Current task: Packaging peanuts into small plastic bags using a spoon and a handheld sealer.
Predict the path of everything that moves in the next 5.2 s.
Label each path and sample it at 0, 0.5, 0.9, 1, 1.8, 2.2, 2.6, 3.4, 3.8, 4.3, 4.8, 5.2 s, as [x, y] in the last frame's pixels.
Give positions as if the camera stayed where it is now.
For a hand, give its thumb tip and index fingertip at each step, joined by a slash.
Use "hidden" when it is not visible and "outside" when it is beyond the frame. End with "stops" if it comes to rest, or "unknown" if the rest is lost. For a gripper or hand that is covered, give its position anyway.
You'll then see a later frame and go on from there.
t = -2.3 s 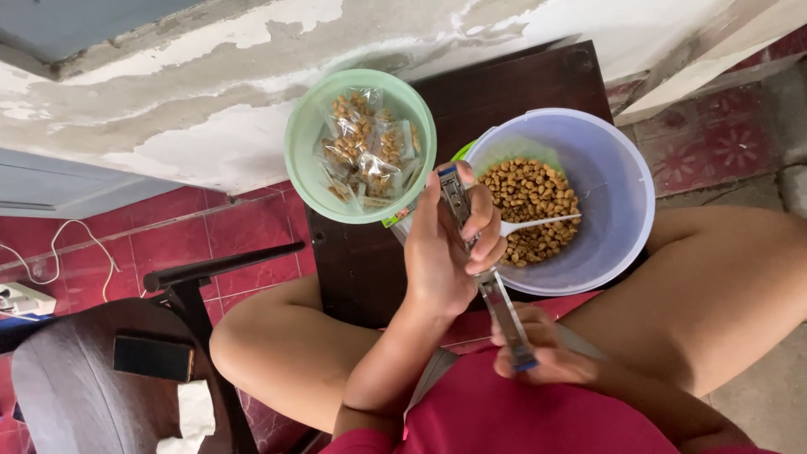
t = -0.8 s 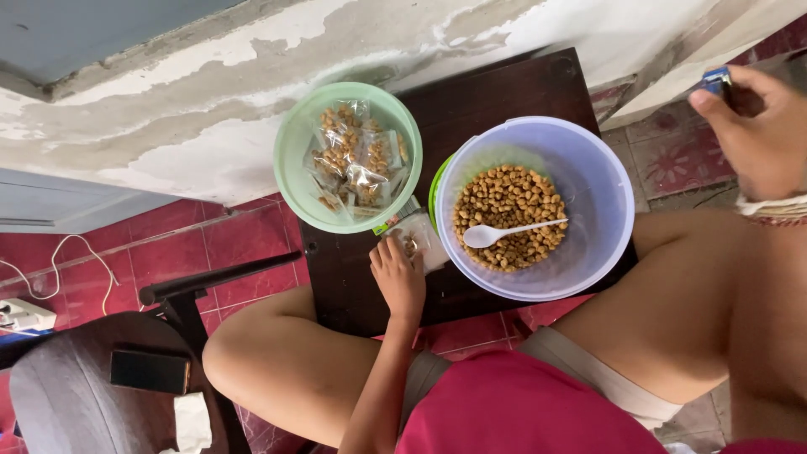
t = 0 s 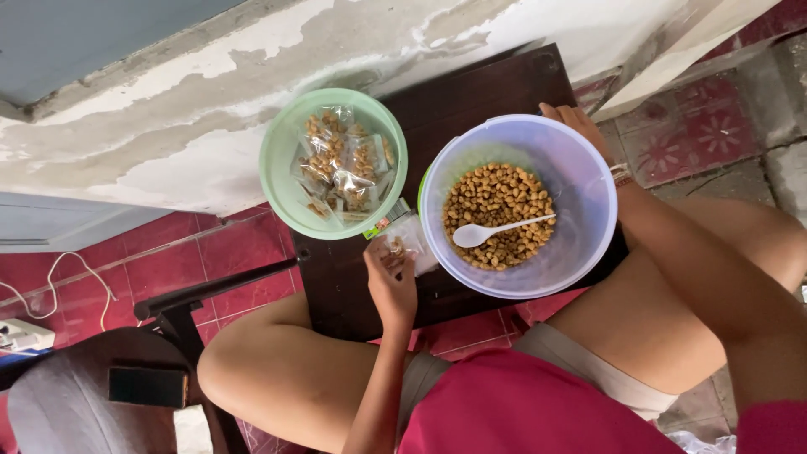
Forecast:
blue and silver stapler: [663, 79] [644, 82] [662, 83] [665, 81] [663, 80] [671, 81] [647, 106] [550, 188] [488, 204] [538, 217] [542, 219] [541, 199]
small clear bag of peanuts: [395, 250] [412, 212] [485, 195] [487, 194] [473, 202] [380, 253] [422, 240] stops
left hand: [412, 258]/[383, 239] [430, 224]/[379, 205] [489, 212]/[439, 183] [491, 212]/[442, 181] [478, 224]/[429, 191] [397, 258]/[359, 252] [400, 259]/[375, 252] [506, 177]/[533, 174] [437, 122]/[491, 135] [519, 143]/[571, 171] [527, 147]/[572, 178] [516, 141]/[562, 174]
right hand: [543, 140]/[545, 107] [683, 32]/[620, 44] [687, 36]/[665, 45] [693, 35]/[670, 42] [689, 40]/[673, 41] [707, 39]/[681, 38] [684, 46]/[641, 70] [548, 209]/[581, 180] [555, 380]/[553, 292] [549, 197]/[543, 173] [547, 221]/[546, 196] [546, 258]/[553, 243]

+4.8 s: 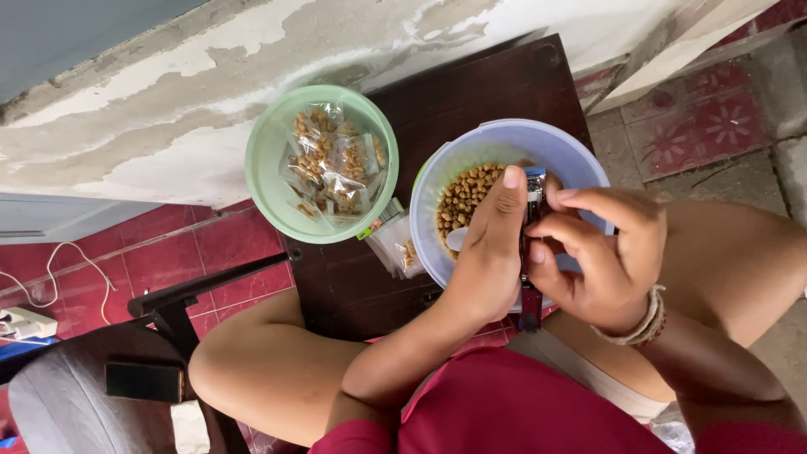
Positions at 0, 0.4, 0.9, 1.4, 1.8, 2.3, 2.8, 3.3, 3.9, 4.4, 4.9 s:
blue and silver stapler: [532, 246] [532, 223] [529, 242] [533, 238] [508, 223] [535, 237] [544, 220] [543, 217] [549, 229] stops
left hand: [516, 172]/[566, 201] [503, 166]/[554, 200] [507, 159]/[558, 210] [521, 160]/[544, 209] [476, 140]/[518, 183] [510, 150]/[552, 207] [534, 166]/[555, 209] [537, 161]/[556, 206] [545, 163]/[558, 202] [549, 163]/[561, 205] [552, 165]/[566, 201]
right hand: [538, 248]/[538, 217] [536, 283]/[546, 265] [552, 271]/[565, 190] [529, 262]/[548, 247] [527, 294]/[540, 282] [590, 226]/[571, 223] [542, 237]/[551, 231] [542, 246]/[547, 239] [560, 213]/[555, 230] [575, 218]/[563, 243] [547, 229]/[548, 240]

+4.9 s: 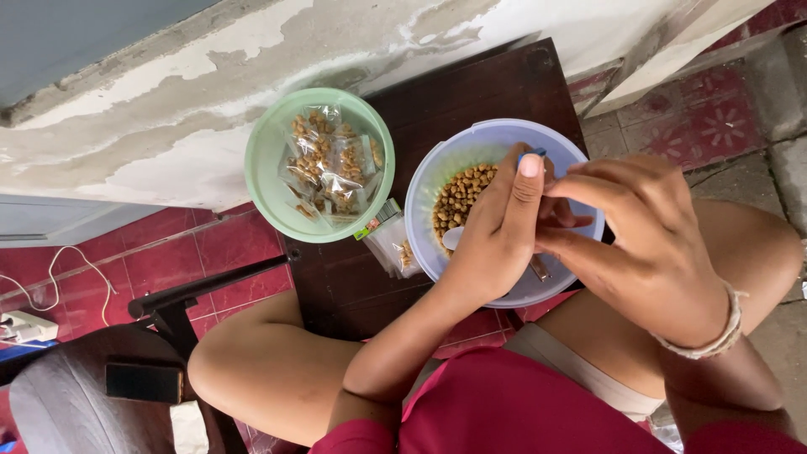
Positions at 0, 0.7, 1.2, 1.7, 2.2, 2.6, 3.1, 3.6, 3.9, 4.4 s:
blue and silver stapler: [537, 227] [534, 245] [542, 230] [585, 179] [685, 76] [573, 97] [611, 61] [619, 67] [628, 52] [621, 104]
small strip of staples: hidden [631, 187] [582, 151] hidden hidden hidden hidden hidden hidden hidden
left hand: [533, 161]/[550, 197] [534, 157]/[555, 208] [583, 168]/[578, 168] [594, 99]/[603, 91] [501, 79]/[519, 65] [420, 181]/[438, 182] [442, 211]/[456, 205] [449, 215]/[464, 209] [449, 213]/[463, 208] [455, 212]/[467, 210]
right hand: [533, 225]/[533, 235] [621, 183]/[631, 171] [586, 158]/[586, 149] [585, 152]/[572, 165] [673, 77]/[673, 74] [586, 96]/[596, 87] [595, 79]/[605, 70] [607, 86]/[612, 65] [622, 68]/[630, 53] [613, 95]/[625, 95]

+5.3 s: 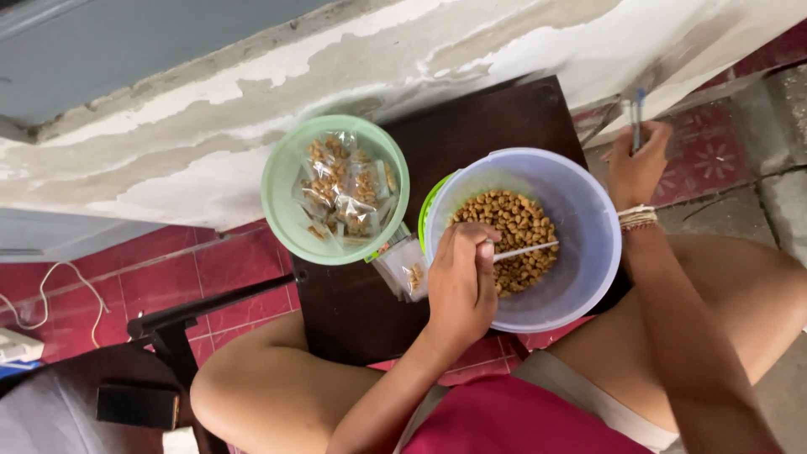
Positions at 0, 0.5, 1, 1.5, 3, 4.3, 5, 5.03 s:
blue and silver stapler: [637, 121] [616, 134] [621, 141] [630, 129] [606, 131] [670, 280] [663, 314] [659, 312]
small strip of staples: hidden hidden hidden hidden hidden [649, 262] [652, 289] [648, 284]
left hand: [481, 243]/[494, 251] [484, 245]/[495, 254] [487, 252]/[497, 247] [497, 262]/[504, 259] [462, 300]/[464, 282] [636, 265]/[657, 262] [632, 296]/[666, 292] [626, 290]/[658, 287]
right hand: [609, 134]/[623, 130] [607, 151]/[612, 151] [605, 153]/[615, 142] [601, 147]/[604, 163] [600, 149]/[610, 162] [683, 249]/[693, 264] [686, 298]/[658, 324] [683, 301]/[642, 332]

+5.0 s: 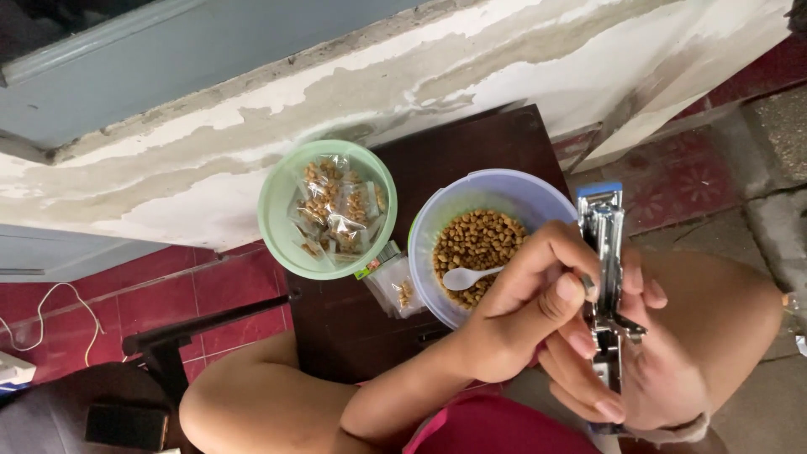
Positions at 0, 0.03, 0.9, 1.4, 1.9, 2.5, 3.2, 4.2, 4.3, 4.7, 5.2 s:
blue and silver stapler: [604, 309] [600, 307] [511, 273] [508, 266] [508, 259] [510, 265] [504, 277] [504, 274] [505, 273] [512, 270] [548, 250]
small strip of staples: [586, 282] [583, 278] [507, 242] [551, 225] [511, 235] hidden hidden hidden hidden hidden hidden
left hand: [569, 288]/[600, 286] [563, 283]/[594, 282] [518, 250]/[524, 261] [535, 258]/[510, 246] [544, 283]/[508, 239] [539, 271]/[512, 220] [500, 222]/[481, 220] [504, 214]/[498, 199] [505, 214]/[518, 220] [511, 218]/[531, 222] [529, 241]/[542, 188]
right hand: [624, 295]/[599, 317] [621, 297]/[585, 324] [534, 245]/[516, 230] [557, 227]/[563, 219] [517, 235]/[521, 227] [523, 227]/[516, 214] [550, 227]/[539, 210] [517, 362]/[500, 347] [515, 357]/[500, 343] [512, 347]/[506, 321] [568, 277]/[588, 237]

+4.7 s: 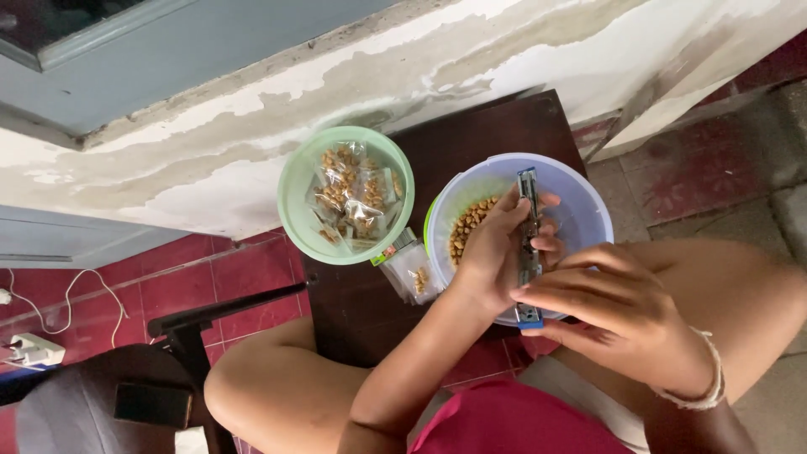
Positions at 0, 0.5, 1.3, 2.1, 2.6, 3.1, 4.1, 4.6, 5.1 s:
blue and silver stapler: [530, 248] [568, 226] [697, 127] [694, 149] [689, 154] [683, 160] [667, 157] [673, 155] [580, 199]
small clear bag of peanuts: [420, 280] [420, 280] [420, 280] [385, 282] [430, 252] [468, 242] [485, 235] [484, 229] [487, 219]
left hand: [529, 199]/[550, 201] [550, 216]/[562, 165] [395, 264]/[396, 251] [398, 276]/[388, 275] [442, 260]/[424, 252] [478, 248]/[462, 236] [497, 242]/[483, 226] [498, 233]/[485, 208] [499, 230]/[493, 190]
right hand: [530, 323]/[524, 297] [588, 253]/[610, 213] [748, 92]/[708, 89] [738, 109]/[708, 110] [733, 116]/[709, 115] [721, 135]/[681, 135] [705, 129]/[668, 141] [712, 127]/[660, 127] [543, 210]/[547, 179]

